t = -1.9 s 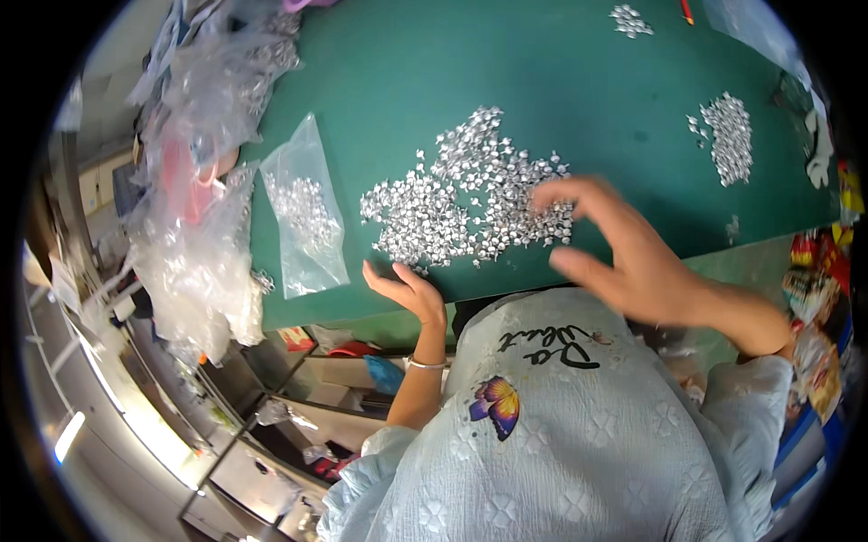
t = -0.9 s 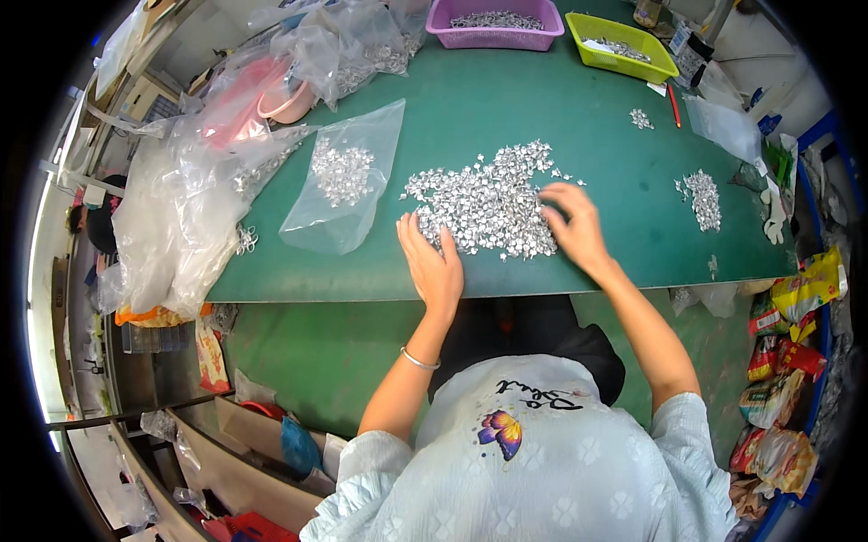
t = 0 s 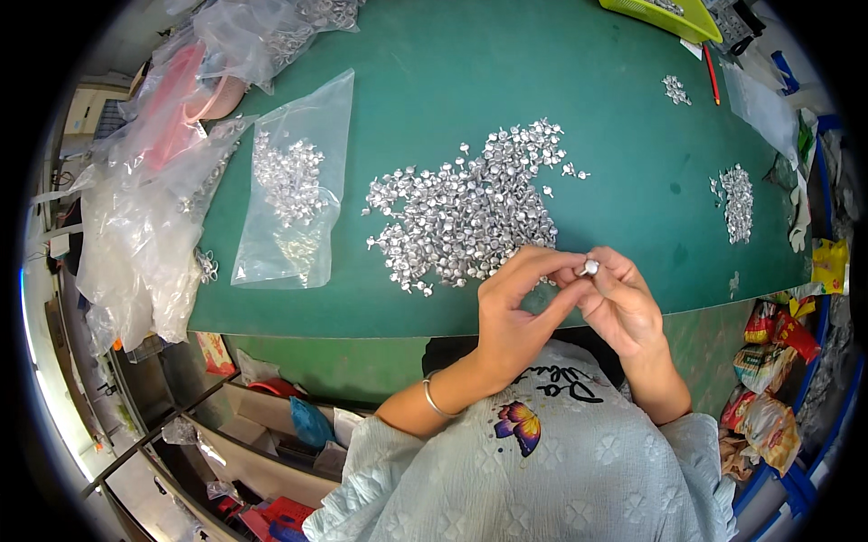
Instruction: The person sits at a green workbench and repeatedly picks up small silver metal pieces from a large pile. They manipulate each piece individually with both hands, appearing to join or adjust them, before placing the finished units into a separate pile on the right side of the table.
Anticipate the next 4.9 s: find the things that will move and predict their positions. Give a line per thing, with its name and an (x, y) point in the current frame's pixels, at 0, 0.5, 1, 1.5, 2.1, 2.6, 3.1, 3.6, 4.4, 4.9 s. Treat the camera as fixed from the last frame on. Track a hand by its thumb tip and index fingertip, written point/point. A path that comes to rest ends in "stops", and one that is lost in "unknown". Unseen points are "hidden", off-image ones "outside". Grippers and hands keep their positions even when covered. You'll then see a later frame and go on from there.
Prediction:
small silver metal piece: (590, 267) (586, 287) (590, 300) (565, 291) hidden hidden hidden hidden hidden hidden
small silver metal piece: (583, 175) (583, 175) (583, 175) (583, 175) (580, 225) (579, 279) (578, 289) (586, 284) (551, 289) hidden
small silver metal piece: (568, 169) (568, 169) (568, 169) (568, 169) (568, 169) (568, 169) (568, 169) (568, 169) (568, 169) (582, 204)
left hand: (577, 286)/(580, 257) (573, 294)/(581, 279) (574, 316)/(580, 289) (549, 282)/(554, 284) (554, 273)/(552, 241) (570, 287)/(572, 264) (569, 291)/(577, 272) (571, 296)/(572, 272) (546, 280)/(558, 276) (545, 264)/(548, 238)
right hand: (599, 269)/(587, 258) (580, 293)/(591, 272) (581, 305)/(596, 289) (588, 266)/(593, 254) (577, 232)/(580, 227) (578, 267)/(584, 268) (578, 279)/(587, 268) (582, 275)/(594, 270) (601, 218)/(601, 210) (589, 213)/(582, 204)

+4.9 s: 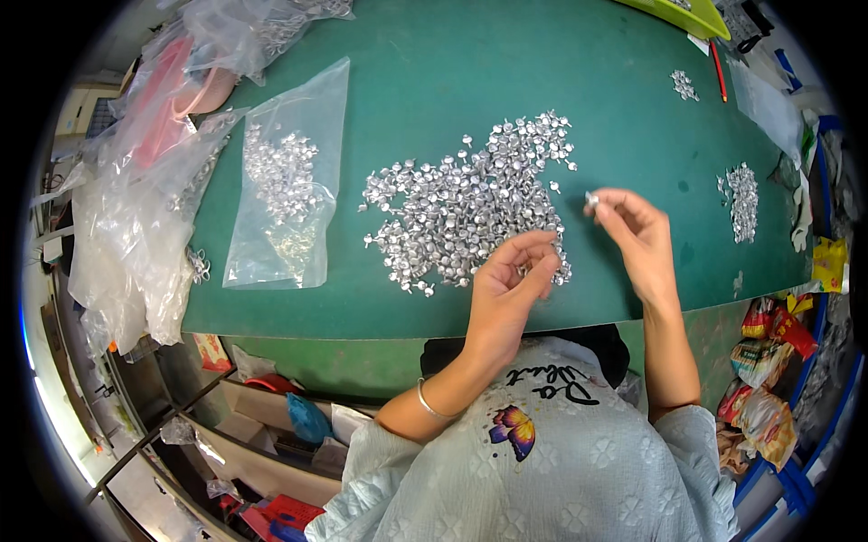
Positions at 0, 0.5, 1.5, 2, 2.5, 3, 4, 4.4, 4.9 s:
small silver metal piece: (591, 201) (594, 281) hidden hidden hidden hidden hidden hidden hidden
small silver metal piece: hidden hidden (571, 164) (582, 251) (583, 251) hidden hidden hidden hidden
small silver metal piece: hidden hidden hidden hidden hidden outside (471, 7) (530, 43) (569, 127)
left hand: (553, 263)/(555, 235) (581, 290)/(588, 268) (546, 267)/(558, 261) (576, 261)/(576, 237) (554, 249)/(563, 233) (510, 243)/(516, 227) (473, 226)/(478, 213) (478, 223)/(481, 209) (511, 232)/(510, 212)
right hand: (597, 209)/(590, 200) (602, 285)/(589, 273) (579, 170)/(581, 160) (593, 251)/(582, 243) (597, 240)/(581, 249) (552, 58)/(546, 49) (488, 4)/(490, 4) (557, 62)/(547, 47) (583, 152)/(579, 147)

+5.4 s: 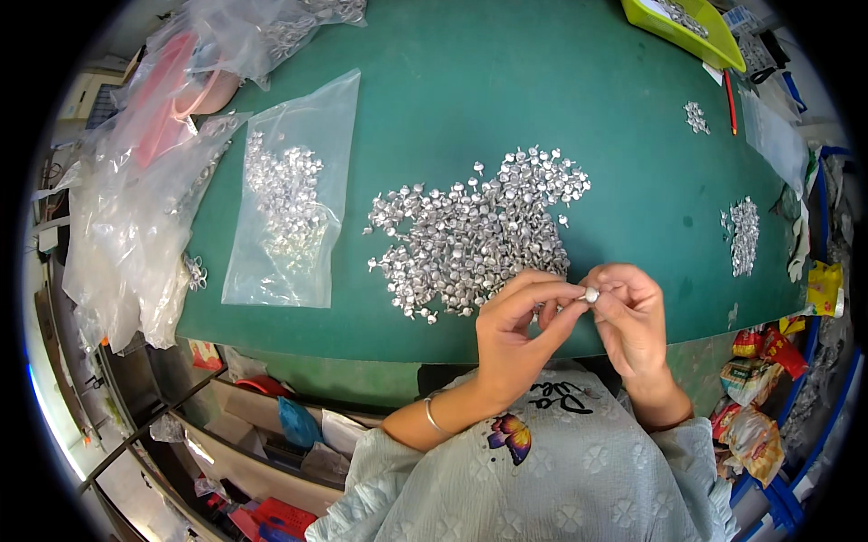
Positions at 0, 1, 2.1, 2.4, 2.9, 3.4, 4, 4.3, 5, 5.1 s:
small silver metal piece: (591, 294) (589, 352) hidden hidden hidden hidden hidden hidden hidden hidden
small silver metal piece: hidden hidden (570, 305) (578, 330) (579, 341) (585, 350) (586, 361) stops
left hand: (578, 309)/(579, 289) (580, 343)/(583, 325) (549, 323)/(553, 300) (566, 335)/(572, 317) (567, 350)/(570, 336) (566, 358)/(573, 346) (569, 366)/(576, 354) stops
right hand: (597, 299)/(598, 281) (594, 330)/(592, 333) (579, 303)/(574, 294) (582, 335)/(582, 322) (583, 349)/(584, 334) (585, 355)/(591, 345) (577, 372)/(593, 351) stops

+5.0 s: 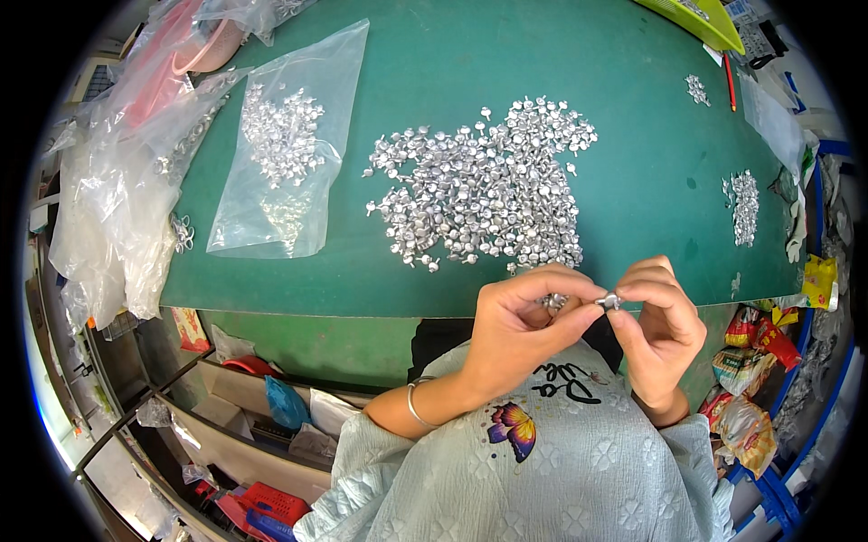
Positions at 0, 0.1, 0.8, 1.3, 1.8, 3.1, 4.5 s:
small silver metal piece: (610, 301) (610, 301) (610, 304) (607, 304) (603, 305) (579, 270) hidden
left hand: (589, 309)/(598, 295) (589, 310)/(598, 295) (588, 307)/(598, 294) (587, 303)/(595, 293) (582, 310)/(591, 296) (567, 285)/(570, 262) (717, 509)/(740, 497)
right hand: (602, 313)/(619, 289) (603, 314)/(619, 290) (598, 316)/(617, 292) (597, 316)/(617, 285) (596, 313)/(609, 296) (585, 279)/(590, 266) (541, 234)/(551, 195)

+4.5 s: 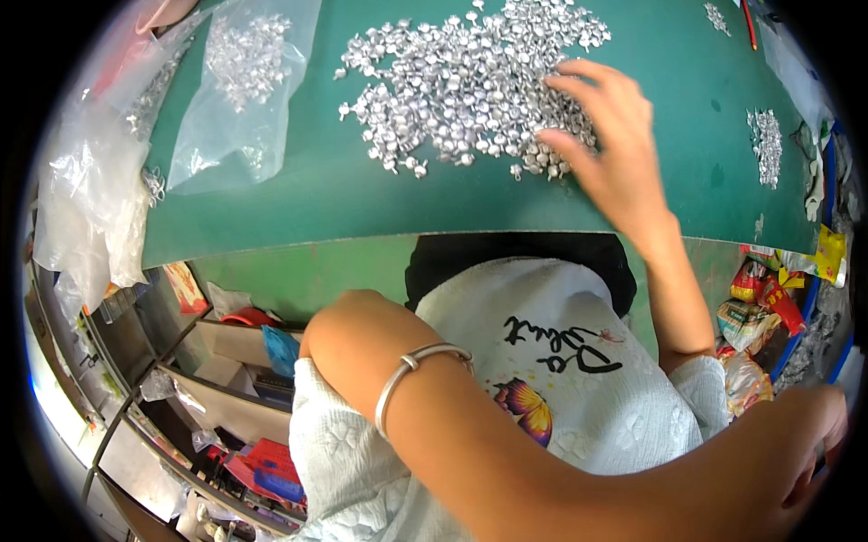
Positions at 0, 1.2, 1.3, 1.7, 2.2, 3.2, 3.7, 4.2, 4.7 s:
small silver metal piece: hidden (582, 158) (578, 169) (592, 218) (617, 236) hidden hidden hidden hidden
left hand: (786, 495)/(801, 478) (542, 181)/(537, 151) (551, 189)/(548, 154) (575, 221)/(590, 192) (596, 243)/(614, 218) (619, 132)/(623, 109) (553, 158)/(565, 143) (534, 176)/(542, 162) (543, 184)/(547, 164)
right hand: (552, 133)/(564, 87) (581, 168)/(574, 143) (574, 182)/(569, 156) (591, 224)/(596, 208) (624, 242)/(630, 232) (641, 150)/(650, 112) (635, 126)/(636, 104) (622, 112)/(625, 92) (629, 145)/(629, 138)

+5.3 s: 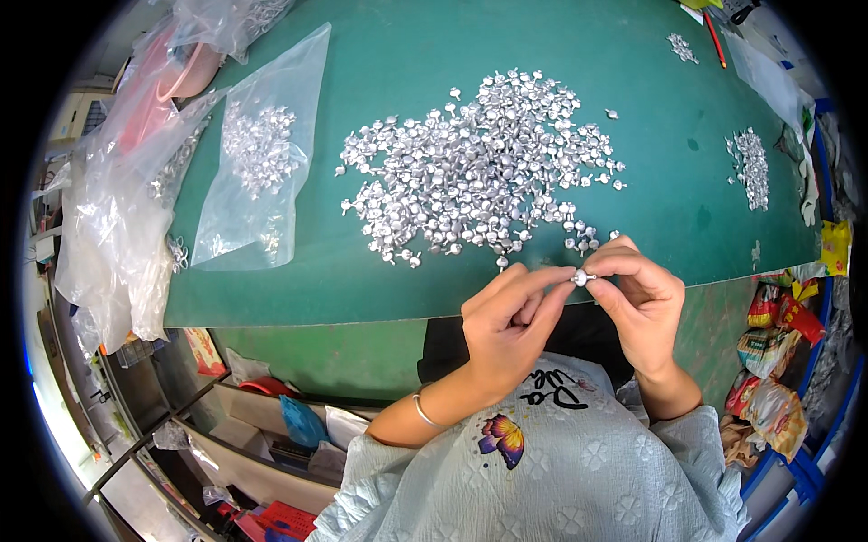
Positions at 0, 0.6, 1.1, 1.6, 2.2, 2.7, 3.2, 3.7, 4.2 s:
small silver metal piece: (580, 278) (585, 284) (587, 281) (742, 188) hidden hidden hidden hidden hidden
small silver metal piece: hidden hidden hidden hidden (618, 227) (613, 269) (619, 282) hidden hidden
left hand: (559, 286)/(563, 267) (562, 292)/(568, 273) (565, 290)/(568, 267) (575, 279)/(578, 251) (589, 275)/(593, 245) (598, 279)/(604, 257) (602, 291)/(607, 274) (564, 244)/(559, 273) (606, 301)/(606, 279)
right hand: (585, 286)/(590, 271) (589, 292)/(595, 278) (596, 282)/(602, 270) (742, 193)/(746, 187) (621, 224)/(623, 222) (611, 278)/(622, 262) (619, 290)/(627, 277) (622, 217)/(621, 220) (611, 185)/(613, 174)

